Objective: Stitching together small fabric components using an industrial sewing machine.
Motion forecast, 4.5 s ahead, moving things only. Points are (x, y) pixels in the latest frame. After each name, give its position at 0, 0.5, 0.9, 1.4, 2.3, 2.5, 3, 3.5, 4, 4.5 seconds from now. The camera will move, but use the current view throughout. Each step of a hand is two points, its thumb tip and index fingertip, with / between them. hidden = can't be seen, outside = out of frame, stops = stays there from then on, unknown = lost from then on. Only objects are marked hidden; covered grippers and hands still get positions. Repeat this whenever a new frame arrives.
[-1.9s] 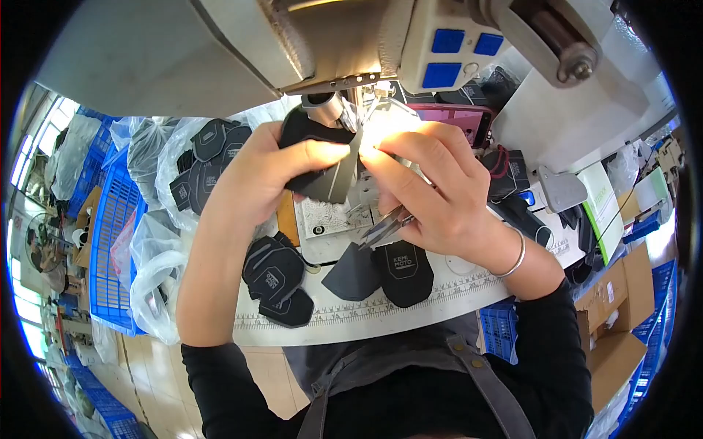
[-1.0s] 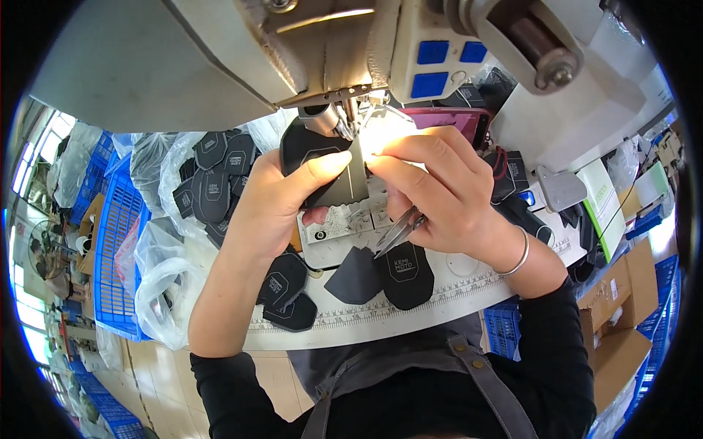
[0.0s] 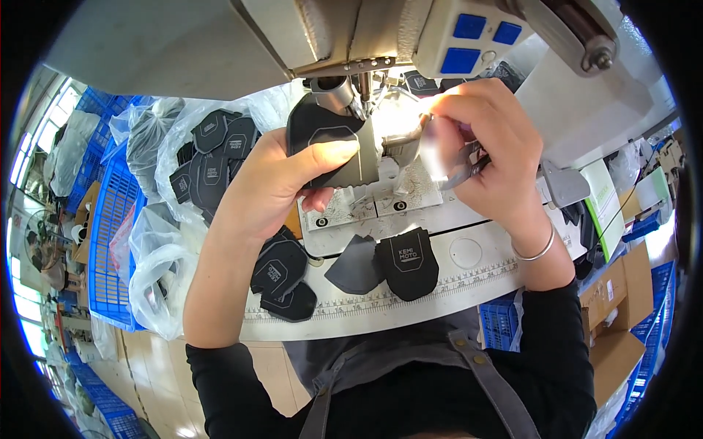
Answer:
black logo fabric piece with gray backing: (332, 143) (336, 146) (334, 143) (328, 126) (322, 110) (315, 117) (321, 114) stops
metal thread snips: (467, 168) (406, 215) (396, 214) (394, 212) (422, 219) (543, 182) (553, 179) (553, 179) (579, 206) (559, 217)
left hand: (347, 140)/(349, 154) (354, 149)/(353, 164) (351, 142)/(349, 153) (342, 123)/(346, 136) (338, 107)/(342, 120) (330, 114)/(333, 122) (337, 117)/(340, 125) (338, 116)/(341, 125) (343, 119)/(345, 122) (341, 118)/(343, 118)
right hand: (442, 131)/(445, 113) (411, 167)/(405, 153) (408, 165)/(403, 154) (407, 166)/(404, 153) (426, 175)/(416, 141) (528, 153)/(530, 147) (545, 172)/(559, 182) (546, 172)/(558, 182) (567, 182)/(574, 198) (542, 194)/(555, 209)

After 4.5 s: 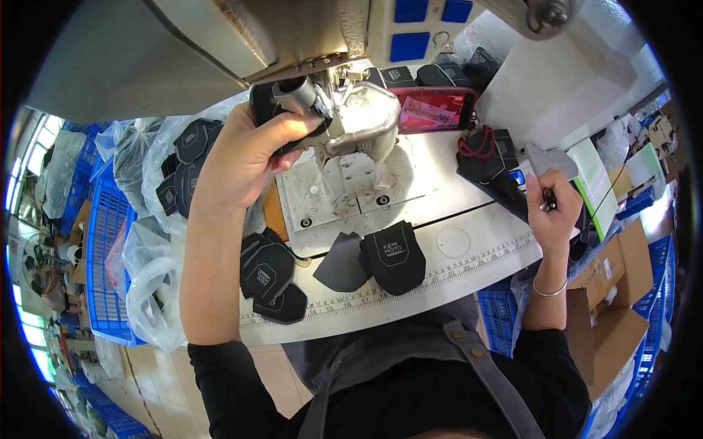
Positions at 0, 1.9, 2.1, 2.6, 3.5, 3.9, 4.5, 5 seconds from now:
black logo fabric piece with gray backing: (288, 114) (275, 108) (280, 100) (327, 283) (379, 295) (300, 272) (199, 174) (198, 172)
metal thread snips: (547, 200) (497, 219) (498, 220) (478, 238) (414, 255) (403, 245) (448, 238) (415, 242)
left hand: (311, 119)/(313, 119) (306, 120)/(315, 127) (294, 104)/(297, 109) (333, 284)/(329, 263) (375, 314)/(382, 308) (305, 285)/(301, 262) (182, 159)/(169, 160) (339, 270)/(320, 251)
right hand: (527, 177)/(542, 192) (478, 199)/(494, 209) (478, 200)/(494, 209) (446, 238)/(457, 226) (395, 265)/(393, 244) (411, 258)/(402, 234) (449, 252)/(443, 228) (401, 266)/(397, 214)

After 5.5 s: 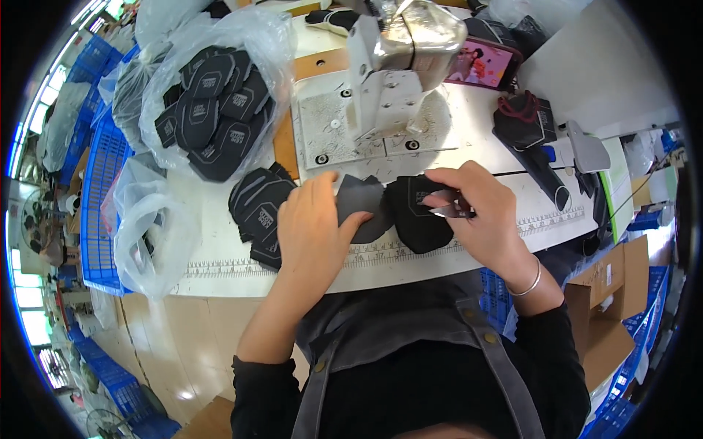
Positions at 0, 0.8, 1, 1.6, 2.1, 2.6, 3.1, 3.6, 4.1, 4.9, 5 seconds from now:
metal thread snips: (453, 205) (478, 199) (499, 196) (513, 193) (503, 191) (471, 226) (481, 226) (475, 227) (472, 231) (461, 224) (469, 198)
black KEMI MOTO fabric piece: (423, 213) (432, 205) (444, 186) (458, 188) (442, 203) (395, 242) (390, 241) (385, 236) (382, 240) (383, 234) (381, 199)
gray fabric piece: (358, 206) (356, 210) (353, 208) (339, 206) (342, 210) (385, 212) (399, 212) (406, 213) (407, 219) (407, 206) hidden
left hand: (364, 215)/(337, 194) (357, 214)/(341, 189) (349, 210)/(334, 184) (329, 196)/(321, 196) (338, 200)/(333, 197) (376, 219)/(383, 198) (398, 237)/(394, 206) (395, 229)/(387, 198) (392, 230)/(390, 213) (384, 210)/(376, 200) (373, 176)/(367, 176)
right hand: (441, 203)/(439, 176) (459, 198)/(461, 182) (463, 187)/(469, 163) (482, 193)/(482, 180) (465, 199)/(458, 163) (418, 238)/(422, 225) (425, 247)/(441, 235) (419, 240)/(435, 235) (420, 243)/(435, 242) (418, 233)/(433, 231) (424, 209)/(441, 211)

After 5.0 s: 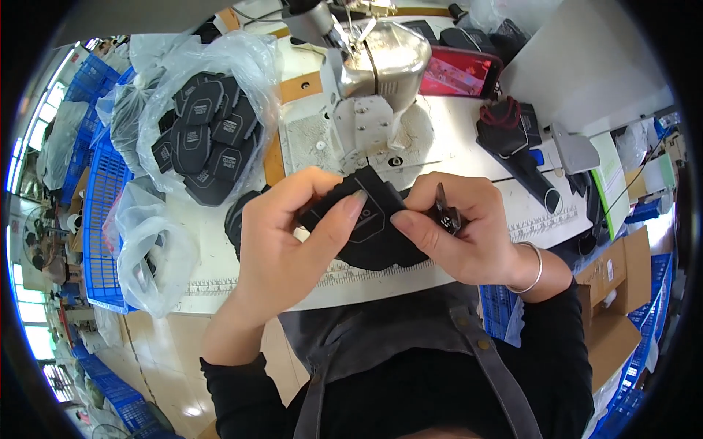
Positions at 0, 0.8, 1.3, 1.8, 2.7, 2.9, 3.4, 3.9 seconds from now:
metal thread snips: (446, 213) (437, 99) (428, 106) (431, 107) (430, 99) (433, 97) (445, 143) (392, 162)
black KEMI MOTO fabric piece: (360, 219) (327, 120) (326, 121) (328, 119) (317, 104) stops
left hand: (350, 199)/(345, 199) (323, 71)/(346, 68) (320, 72)/(343, 62) (318, 72)/(339, 64) (314, 83)/(332, 82) (319, 90)/(335, 89) (325, 101)/(337, 89) (322, 101)/(334, 83)
right hand: (401, 226)/(419, 227) (375, 115)/(390, 141) (374, 119)/(383, 140) (374, 118)/(382, 140) (373, 110)/(374, 136) (379, 110)/(371, 134) (408, 109)/(402, 97) (404, 118)/(393, 86)

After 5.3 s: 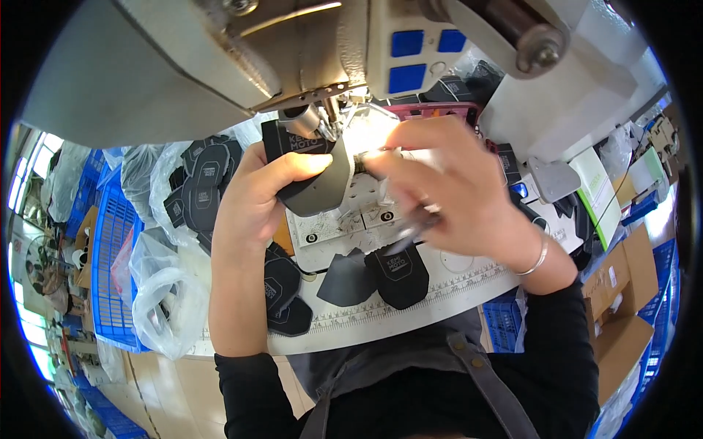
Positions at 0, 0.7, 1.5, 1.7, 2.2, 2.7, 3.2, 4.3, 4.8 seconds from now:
metal thread snips: (410, 230) (547, 179) (548, 177) (547, 187) (384, 221) (381, 220) (388, 225) (389, 217) (385, 219)
black KEMI MOTO fabric piece: (309, 165) (305, 171) (307, 176) (308, 177) (307, 174) (307, 169) (304, 166) (300, 149) (292, 150)
left hand: (313, 158)/(323, 145) (312, 165)/(319, 152) (315, 172)/(317, 151) (315, 173)/(320, 156) (315, 168)/(322, 147) (311, 161)/(322, 144) (308, 157)/(324, 143) (303, 132)/(313, 120) (314, 153)/(320, 149)
right hand: (422, 179)/(405, 152) (541, 173)/(552, 181) (543, 174)/(553, 180) (527, 165)/(534, 161) (388, 182)/(361, 161) (386, 175)/(358, 157) (392, 181)/(373, 165) (391, 177)/(370, 160) (390, 181)/(364, 161)

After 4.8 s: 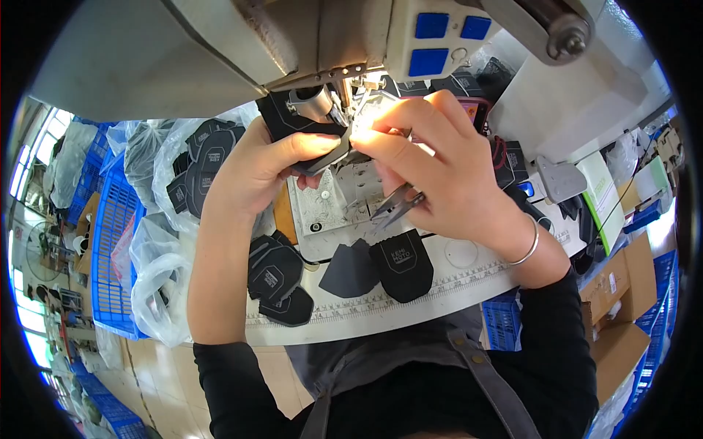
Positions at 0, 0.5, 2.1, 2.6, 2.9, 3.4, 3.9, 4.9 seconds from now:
metal thread snips: (397, 207) (413, 207) (406, 210) (407, 208) (408, 209) (412, 212) (410, 170) (392, 213)
black KEMI MOTO fabric piece: (304, 132) (300, 127) (297, 145) (291, 130) (291, 131) (293, 139) (315, 167) (314, 159)
left hand: (328, 137)/(333, 133) (326, 136)/(334, 138) (320, 147)/(335, 159) (313, 127)/(330, 127) unknown
right hand: (403, 169)/(379, 147) (413, 169)/(389, 146) (409, 170)/(383, 147) (403, 162)/(380, 145) (405, 162)/(380, 147) (412, 178)/(390, 151) (367, 185)/(369, 207) (398, 162)/(387, 147)

